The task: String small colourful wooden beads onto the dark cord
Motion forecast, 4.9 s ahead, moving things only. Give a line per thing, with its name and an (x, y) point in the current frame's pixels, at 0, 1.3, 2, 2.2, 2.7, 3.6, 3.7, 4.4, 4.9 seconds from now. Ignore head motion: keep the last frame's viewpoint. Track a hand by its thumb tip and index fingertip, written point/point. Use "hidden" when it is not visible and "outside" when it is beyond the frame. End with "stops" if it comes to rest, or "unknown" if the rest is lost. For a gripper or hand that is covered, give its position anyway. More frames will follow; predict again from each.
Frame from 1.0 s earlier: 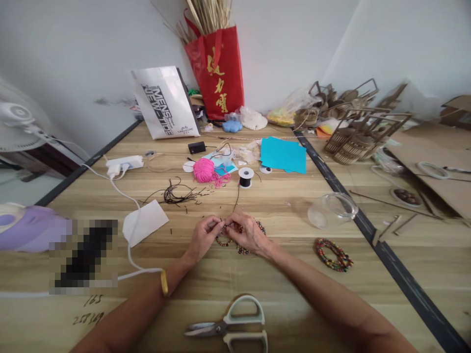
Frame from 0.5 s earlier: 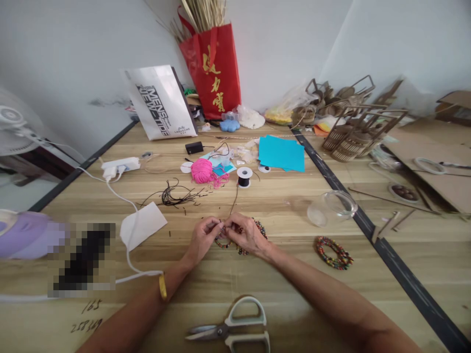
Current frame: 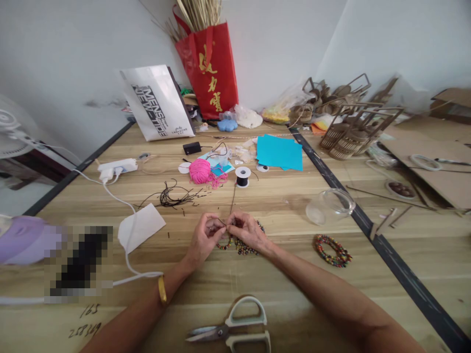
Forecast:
dark cord strung with colourful beads: (223, 241) (224, 240) (223, 240) (223, 240) (222, 241) (223, 242) (223, 242) (221, 236) (225, 229)
left hand: (226, 230)/(219, 220) (224, 230)/(226, 231) (226, 230)/(223, 228) (223, 228)/(221, 228) (224, 228)/(221, 227) (227, 229)/(225, 229) (228, 230)/(226, 231) (221, 223)/(219, 226) (220, 224)/(220, 227)

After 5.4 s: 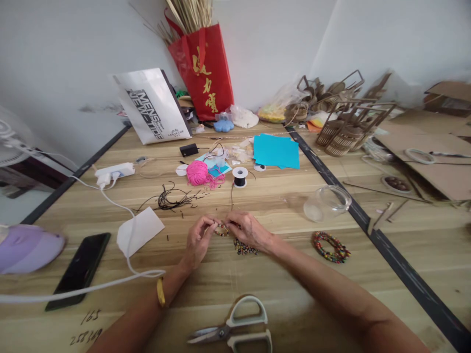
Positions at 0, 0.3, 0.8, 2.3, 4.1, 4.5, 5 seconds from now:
dark cord strung with colourful beads: (222, 229) (221, 231) (220, 239) (223, 254) (210, 328) (195, 262) (191, 236)
white spool of dark cord: (240, 177) (240, 177) (240, 177) (240, 182) (253, 179) stops
left hand: (219, 224)/(216, 229) (220, 224)/(217, 227) (223, 228)/(221, 230) (226, 252)/(222, 255) (193, 331)/(190, 321) (182, 259)/(178, 261) (178, 232)/(180, 236)
right hand: (229, 225)/(226, 230) (227, 226)/(224, 228) (228, 226)/(226, 229) (236, 185)/(244, 172) (251, 183)/(247, 165) (244, 212)/(244, 214) (239, 228)/(232, 221)

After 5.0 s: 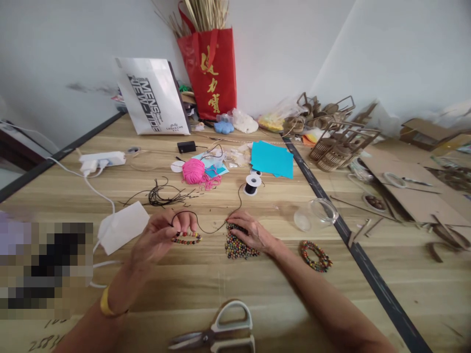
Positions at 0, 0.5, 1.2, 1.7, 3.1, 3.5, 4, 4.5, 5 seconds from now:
dark cord strung with colourful beads: (188, 236) (214, 238) (215, 236) (217, 238) (217, 231) (218, 230) (220, 233) stops
left hand: (175, 232)/(176, 235) (213, 234)/(211, 236) (222, 234)/(217, 238) (223, 236)/(218, 239) (224, 225)/(221, 229) (218, 221)/(216, 222) (221, 226)/(218, 230) (219, 229)/(217, 232) (217, 230)/(218, 231)
right hand: (232, 232)/(226, 223) (233, 245)/(222, 233) (236, 254)/(226, 243) (238, 243)/(232, 231) (226, 224)/(224, 225) (228, 223)/(226, 224) (227, 231)/(223, 232) stops

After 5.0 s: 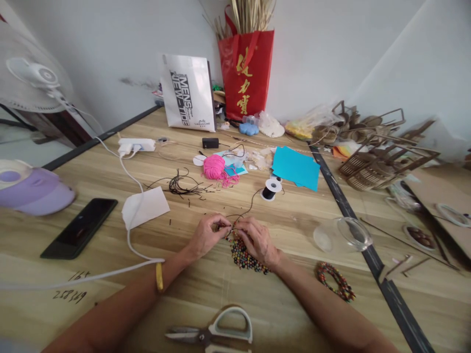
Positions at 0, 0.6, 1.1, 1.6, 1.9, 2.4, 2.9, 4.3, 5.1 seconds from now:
left hand: (229, 227)/(230, 229) (233, 228)/(232, 228) (234, 227)/(232, 226) (236, 233)/(231, 232) (236, 237)/(235, 232) (235, 232)/(230, 232) stops

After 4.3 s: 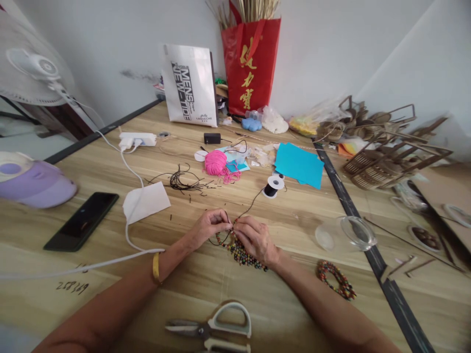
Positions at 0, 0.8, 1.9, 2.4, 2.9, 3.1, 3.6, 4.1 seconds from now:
dark cord strung with colourful beads: (225, 236) (226, 235) (232, 233) (233, 220) (230, 225) stops
left hand: (234, 227)/(227, 227) (234, 229)/(226, 226) (234, 226)/(229, 230) (230, 217)/(224, 218) stops
right hand: (237, 233)/(232, 231) (237, 229)/(233, 227) (236, 224)/(234, 228) (242, 222)/(241, 226) (240, 226)/(240, 234) (240, 225)/(238, 231) (236, 230)/(238, 235) (235, 228)/(235, 232)

